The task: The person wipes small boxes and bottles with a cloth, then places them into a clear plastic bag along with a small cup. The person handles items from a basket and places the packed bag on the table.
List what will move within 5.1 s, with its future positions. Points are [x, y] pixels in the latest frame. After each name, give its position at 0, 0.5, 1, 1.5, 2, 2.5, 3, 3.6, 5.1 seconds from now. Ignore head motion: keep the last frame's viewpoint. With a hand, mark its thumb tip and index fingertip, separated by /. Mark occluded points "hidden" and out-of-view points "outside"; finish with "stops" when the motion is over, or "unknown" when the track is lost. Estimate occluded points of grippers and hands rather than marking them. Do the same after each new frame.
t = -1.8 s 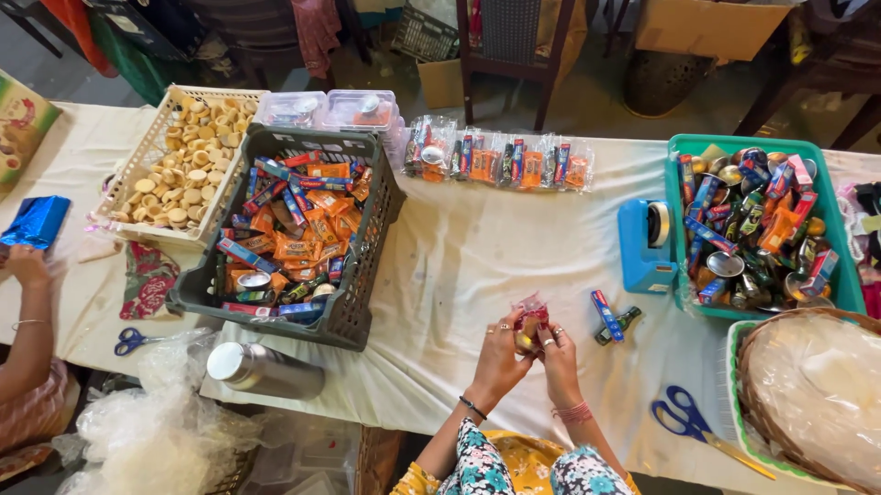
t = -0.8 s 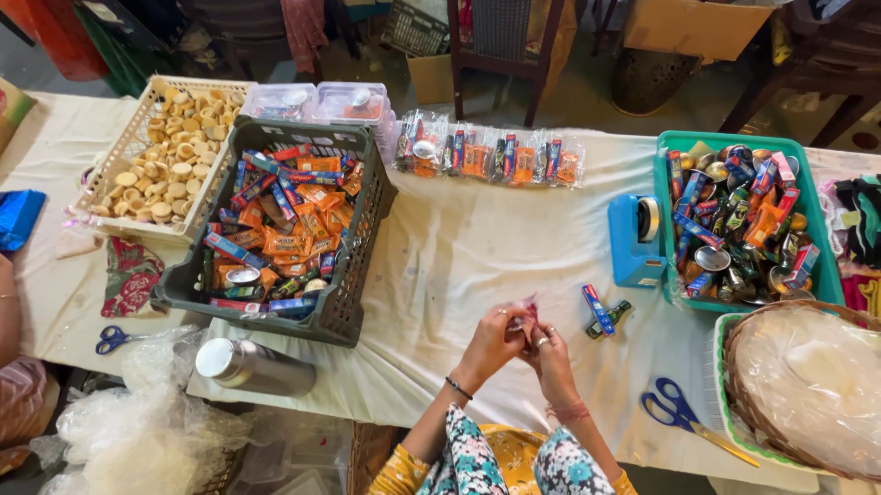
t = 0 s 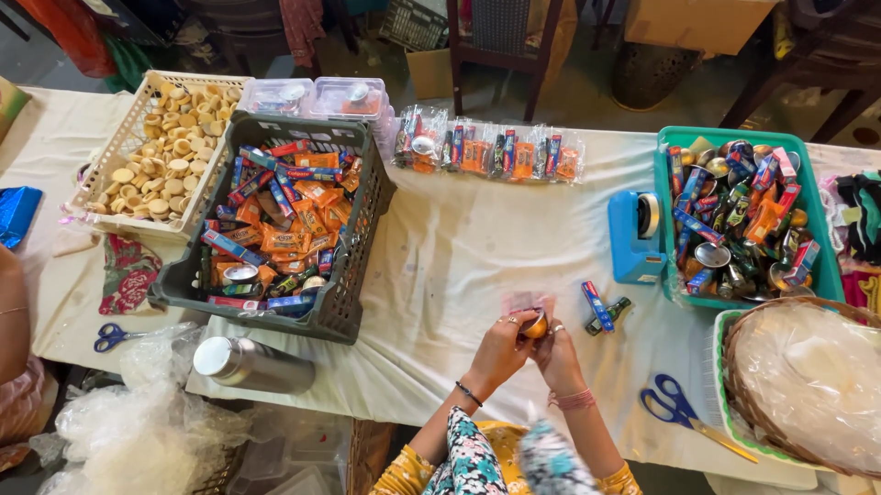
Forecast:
red patterned cloth: [529, 311] [539, 305] [513, 306] [534, 308] [529, 320] [509, 308] [524, 301] [519, 321] [600, 363]
small gold and silver cup: [534, 326] [524, 317] [523, 319] [523, 320] [517, 314] hidden hidden [501, 282] [486, 317]
left hand: [531, 338]/[532, 316] [535, 329]/[523, 306] [523, 321]/[510, 311] [534, 331]/[518, 304] [512, 310]/[514, 318] [505, 315]/[508, 315] [518, 317]/[521, 310] [507, 288]/[504, 275] [501, 358]/[487, 313]
right hand: [548, 320]/[538, 314] [544, 319]/[539, 313] [524, 323]/[523, 314] [548, 321]/[547, 308] [534, 325]/[532, 314] [522, 331]/[524, 310] [540, 308]/[534, 288] [537, 322]/[535, 308] [507, 355]/[528, 325]

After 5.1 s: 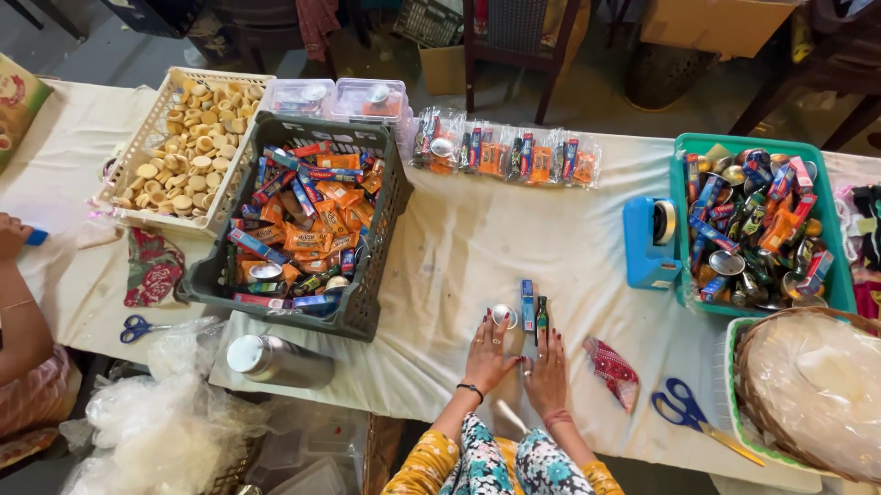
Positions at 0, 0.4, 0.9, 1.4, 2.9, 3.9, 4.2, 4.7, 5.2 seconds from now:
clear plastic bag: hidden hidden hidden hidden hidden [729, 288] [611, 294] [489, 287] [502, 282]
left hand: [518, 359]/[505, 315] [519, 357]/[503, 313] [522, 350]/[503, 305] [564, 315]/[551, 273] outside [708, 304]/[692, 307] [586, 300]/[589, 297] [461, 290]/[469, 286] [472, 279]/[477, 277]
right hand: [525, 356]/[547, 327] [529, 367]/[548, 338] [675, 378]/[675, 372] outside outside/[870, 329] [790, 315]/[795, 287] [661, 305]/[662, 300] [529, 321]/[530, 318] [538, 309]/[538, 312]

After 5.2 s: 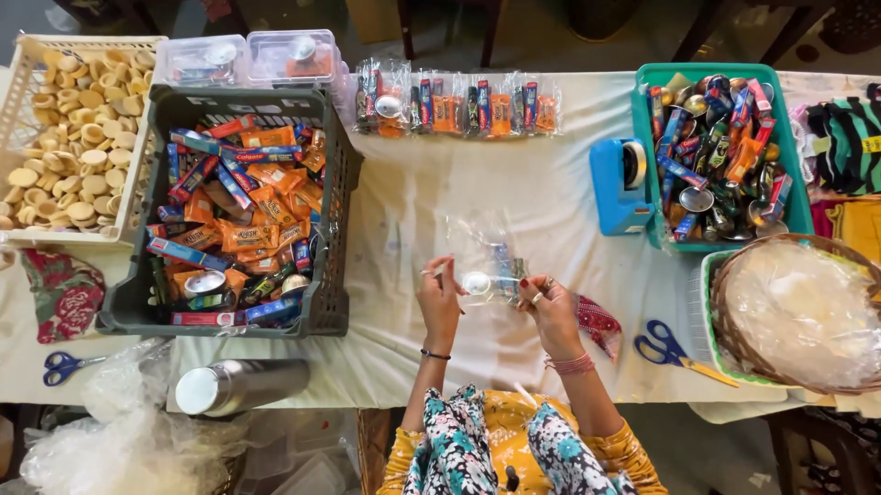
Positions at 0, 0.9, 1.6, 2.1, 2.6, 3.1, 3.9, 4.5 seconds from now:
small dark green bottle: [519, 278] [519, 278] [519, 278] [519, 278] [519, 278] [548, 258] [530, 259] [517, 282]
clear plastic bag: [485, 261] [508, 276] [489, 280] [497, 270] [465, 272] [487, 277] [504, 307] [512, 328]
left hand: [453, 263]/[457, 259] [469, 269]/[472, 273] [439, 269]/[443, 269] [475, 277]/[476, 269] [449, 269]/[454, 264] [479, 279]/[480, 279] [506, 288]/[507, 285] [522, 296]/[533, 294]
right hand: [526, 284]/[526, 287] [540, 252]/[542, 253] [528, 272]/[528, 270] [538, 260]/[537, 261] [519, 300]/[533, 280] [537, 274]/[540, 275] [533, 268]/[541, 240] [527, 263]/[529, 258]

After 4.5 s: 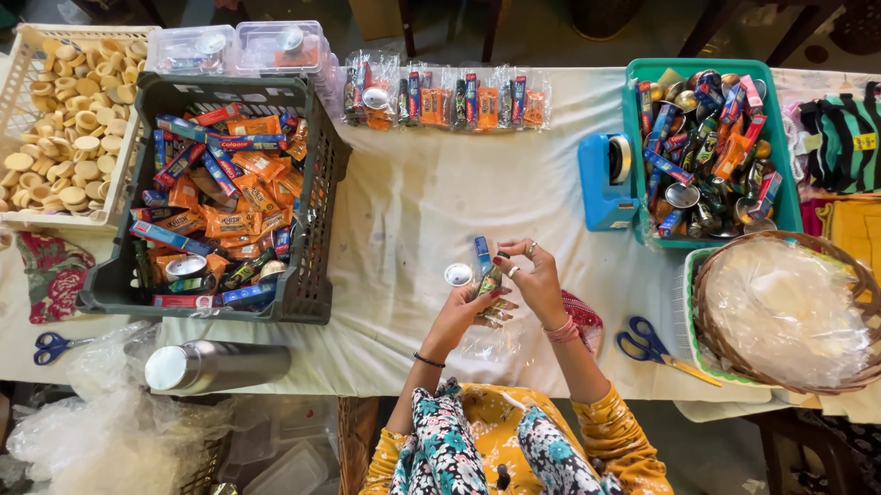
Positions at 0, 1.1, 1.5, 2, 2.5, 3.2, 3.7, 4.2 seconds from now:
small blue and red toothpaste box: [483, 257] [507, 266] [532, 243] [528, 247] [521, 256] [500, 266] [486, 286] [484, 320]
small dark green bottle: [491, 279] [437, 306] [446, 312] [446, 291] [446, 291] [460, 326] stops
clear plastic bag: [485, 325] [451, 289] [462, 307] [464, 297] [464, 299] [475, 325] [480, 322] [481, 320]
left hand: [494, 293]/[506, 292] [437, 281]/[438, 268] [456, 284]/[463, 279] [470, 287]/[470, 284] [470, 287]/[469, 283] [480, 293]/[493, 284] [483, 288]/[497, 286] [485, 285]/[495, 282]
right hand: [499, 260]/[502, 256] [514, 280]/[523, 274] [552, 257]/[554, 244] [548, 257]/[559, 237] [542, 265]/[539, 242] [509, 248]/[516, 221] [492, 264]/[494, 252] [492, 273]/[487, 276]

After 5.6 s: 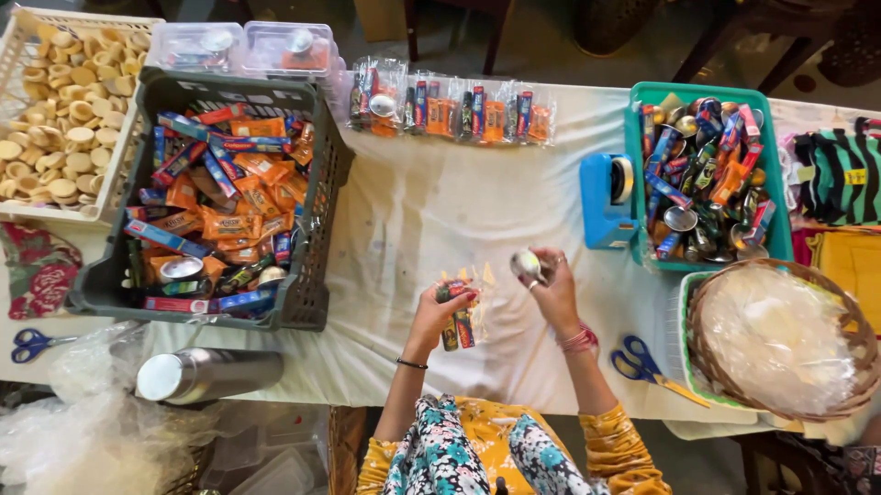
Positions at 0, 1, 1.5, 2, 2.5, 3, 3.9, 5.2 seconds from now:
small gold and silver cup: [524, 264] [516, 250] [502, 283] [505, 299] [503, 329] [501, 303] [521, 313] [500, 290]
small blue and red toothpaste box: [463, 315] [474, 322] [475, 319] [481, 330] [480, 330] [480, 314] [500, 304] [477, 279]
small dark green bottle: [447, 320] [459, 326] [462, 321] [466, 334] [467, 330] [468, 319] [484, 305] [465, 281]
clear plastic bag: [468, 308] [480, 320] [482, 319] [492, 333] [491, 328] [490, 309] [507, 303] [487, 274]
left hand: [466, 292]/[466, 280] [486, 310]/[486, 291] [490, 311]/[487, 290] [483, 305]/[486, 295] [480, 293]/[488, 285] [473, 277]/[487, 267] [496, 307]/[496, 294] [486, 277]/[480, 265]
right hand: [521, 276]/[537, 254] [528, 254]/[523, 236] [511, 287]/[497, 272] [508, 309]/[497, 287] [504, 310]/[500, 298] [529, 278]/[541, 246] [530, 288]/[527, 281] [505, 275]/[501, 276]

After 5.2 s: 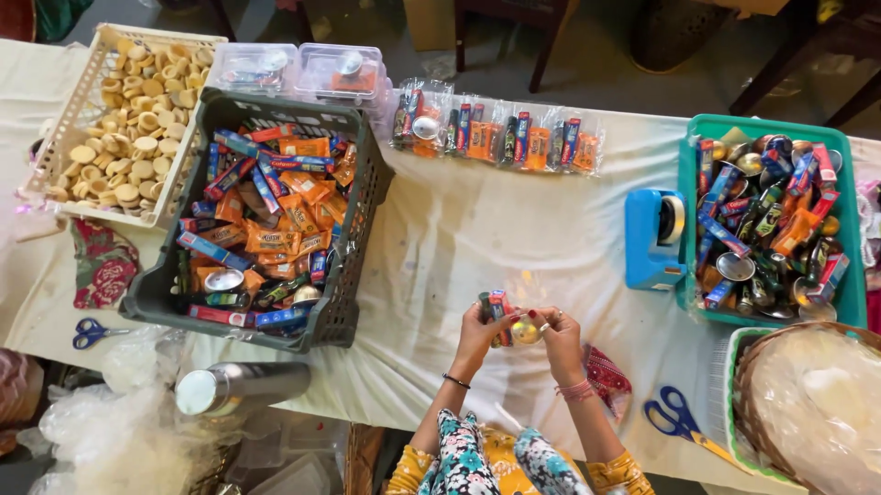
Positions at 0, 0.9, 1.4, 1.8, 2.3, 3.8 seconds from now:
small gold and silver cup: [524, 330] [525, 347] [524, 350] [529, 347] [568, 240] [488, 120]
small blue and red toothpaste box: [501, 318] [506, 333] [503, 336] [506, 326] [556, 217] [473, 111]
small dark green bottle: [489, 319] [490, 331] [489, 334] [488, 320] [548, 220] [458, 116]
clear plastic bag: [512, 313] [514, 331] [515, 338] [515, 333] [560, 224] [475, 114]
left hand: [511, 315]/[506, 302] [512, 326]/[513, 316] [504, 324]/[509, 317] [494, 317]/[499, 308] [484, 317]/[469, 293] [491, 315]/[472, 290]
right hand: [531, 314]/[526, 314] [528, 339]/[527, 328] [543, 328]/[533, 324] [538, 330]/[534, 321] [572, 216]/[577, 210] [489, 177]/[508, 148]

